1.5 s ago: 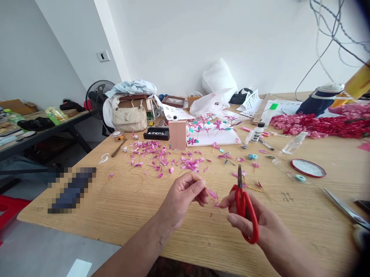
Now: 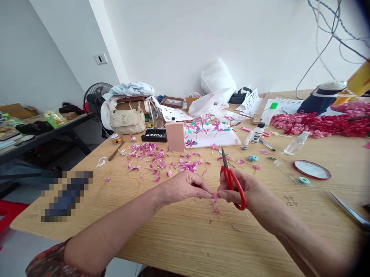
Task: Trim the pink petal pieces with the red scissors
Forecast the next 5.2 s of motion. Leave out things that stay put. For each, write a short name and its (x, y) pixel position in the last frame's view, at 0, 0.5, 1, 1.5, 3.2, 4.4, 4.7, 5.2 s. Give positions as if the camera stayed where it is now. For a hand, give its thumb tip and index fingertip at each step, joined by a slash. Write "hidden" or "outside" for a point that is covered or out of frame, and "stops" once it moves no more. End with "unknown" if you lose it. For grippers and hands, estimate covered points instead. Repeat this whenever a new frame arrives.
red-handled scissors: (230, 177) (229, 175) (229, 174) (231, 178) (283, 152) (289, 153) (289, 152) (264, 150)
pink petal on a wire stem: (236, 142) (236, 142) (236, 142) (236, 142) (236, 142) (242, 143) (244, 143) (235, 154)
right hand: (217, 194)/(222, 184) (214, 192)/(220, 181) (216, 189)/(223, 183) (218, 191)/(224, 182) (267, 153)/(271, 154) (273, 152)/(278, 152) (271, 152)/(278, 152) (244, 155)/(246, 155)

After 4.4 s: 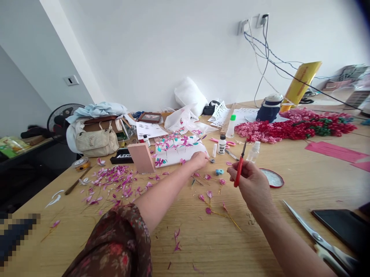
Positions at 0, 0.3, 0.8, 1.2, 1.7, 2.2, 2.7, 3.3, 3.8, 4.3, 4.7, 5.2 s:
red-handled scissors: (239, 167) (239, 166) (211, 171) (191, 177) (164, 197) (162, 209) (160, 210) (163, 240) (153, 266) (161, 262) (162, 261) (164, 263)
pink petal on a wire stem: (207, 157) (208, 157) (190, 175) (176, 184) (151, 207) (147, 222) (145, 225) (140, 219) (143, 219) (151, 220) stops
left hand: (213, 161)/(210, 158) (208, 158)/(206, 163) (182, 188)/(189, 186) (165, 200)/(173, 201) (151, 216)/(151, 217) (148, 228)/(148, 232) (144, 230)/(146, 233) (134, 233)/(136, 228) (141, 232)/(141, 231) (147, 233)/(146, 236) (149, 231)/(148, 234) (150, 235)/(150, 236)
right hand: (226, 167)/(232, 166) (225, 168)/(232, 166) (194, 178)/(199, 176) (173, 182)/(183, 177) (143, 207)/(158, 197) (140, 220)/(156, 207) (138, 221)/(153, 211) (151, 236)/(155, 243) (137, 266)/outside (146, 260)/outside (147, 256)/outside (149, 258)/outside

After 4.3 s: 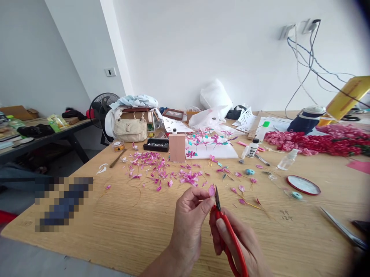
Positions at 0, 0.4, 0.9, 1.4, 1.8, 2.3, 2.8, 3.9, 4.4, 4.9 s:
red-handled scissors: (223, 222) (224, 221) (225, 223) (227, 223) (228, 223) (227, 225) (235, 230) (243, 237) (251, 241) (251, 239)
pink petal on a wire stem: (212, 191) (212, 191) (213, 192) (215, 194) (214, 195) (211, 195) (216, 204) (217, 214) (217, 216) (218, 218)
left hand: (213, 198)/(212, 201) (215, 197)/(212, 199) (217, 200)/(215, 201) (219, 201)/(218, 203) (219, 201)/(218, 203) (216, 201)/(215, 202) (221, 213)/(220, 204) (221, 224)/(221, 215) (215, 225)/(219, 218) (217, 227)/(223, 216)
right hand: (213, 216)/(214, 237) (215, 214)/(215, 236) (215, 216)/(218, 240) (217, 218)/(220, 242) (219, 218)/(219, 239) (219, 220)/(221, 242) (226, 226)/(234, 252) (228, 233)/(251, 259) (247, 246)/(250, 262) (241, 239)/(252, 262)

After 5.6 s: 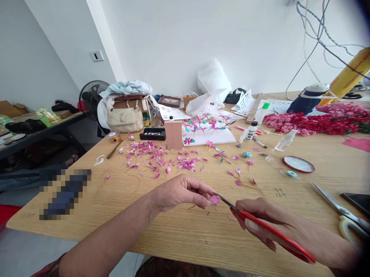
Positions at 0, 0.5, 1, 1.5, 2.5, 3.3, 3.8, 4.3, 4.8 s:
red-handled scissors: (244, 215) (245, 217) (246, 217) (245, 216) (244, 185) (259, 146) (263, 152) stops
pink petal on a wire stem: (214, 199) (216, 202) (215, 202) (214, 201) (218, 181) (213, 140) (212, 144) (210, 143) (208, 142)
left hand: (213, 208)/(221, 198) (213, 210)/(223, 201) (213, 212)/(223, 204) (212, 210)/(220, 200) (224, 186)/(220, 186) (216, 141)/(211, 143) (213, 140)/(210, 140) unknown
right hand: (235, 217)/(250, 238) (238, 218)/(256, 240) (238, 218)/(259, 239) (240, 218)/(261, 236) (223, 187)/(226, 186) (242, 147)/(247, 150) (249, 151)/(253, 153) stops

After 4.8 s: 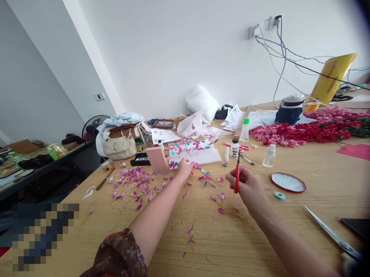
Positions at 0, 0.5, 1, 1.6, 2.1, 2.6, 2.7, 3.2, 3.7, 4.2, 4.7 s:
red-handled scissors: (237, 173) (249, 170) (244, 172) (280, 166) (299, 164) (286, 165) (284, 165) (282, 166) (240, 170) (195, 194) (178, 197)
pink petal on a long gold wire stem: (242, 168) (242, 168) (242, 168) (242, 168) (252, 163) hidden hidden hidden (200, 167) (182, 199) (174, 208)
left hand: (194, 162)/(192, 161) (201, 182)/(205, 185) (208, 196)/(212, 202) (229, 180)/(229, 183) (253, 169)/(251, 164) (270, 165)/(267, 161) (271, 168)/(267, 164) (261, 156)/(258, 154) (194, 162)/(193, 164) (170, 206)/(173, 204) (157, 214)/(165, 212)
right hand: (224, 176)/(230, 175) (235, 170)/(241, 169) (239, 177)/(242, 174) (264, 163)/(273, 163) (273, 160)/(290, 160) (265, 161)/(278, 162) (263, 161)/(276, 162) (263, 162)/(275, 162) (223, 168)/(229, 168) (177, 195)/(186, 191) (164, 208)/(174, 198)

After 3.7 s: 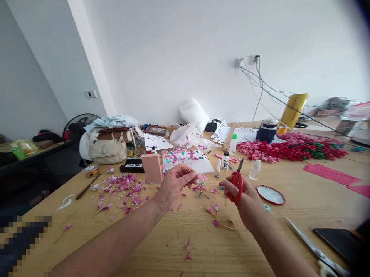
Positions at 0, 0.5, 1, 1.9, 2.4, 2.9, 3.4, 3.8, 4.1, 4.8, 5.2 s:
red-handled scissors: (236, 182) (200, 206) (185, 209) (164, 213) (177, 241) (170, 262) (169, 261) (172, 261) (174, 261) (179, 260) (186, 265)
pink petal on a long gold wire stem: (201, 178) (177, 216) (164, 229) (155, 229) (144, 217) (141, 220) (144, 221) (146, 222) (146, 222) (145, 224) (146, 228)
left hand: (197, 173)/(194, 174) (174, 219)/(178, 217) (160, 228)/(167, 226) (165, 234)/(164, 234) (153, 219)/(153, 221) (152, 221)/(152, 222) (153, 221)/(154, 228) (155, 221)/(156, 228) (157, 224)/(157, 228) (157, 226)/(155, 228) (158, 230)/(155, 233)
right hand: (222, 179)/(226, 180) (183, 207)/(189, 202) (169, 222)/(179, 210) (162, 220)/(169, 221) (168, 236)/(172, 250) (159, 254)/(166, 275) (159, 253)/(167, 273) (161, 257)/(167, 272) (163, 255)/(170, 274) (168, 257)/outside (177, 261)/outside

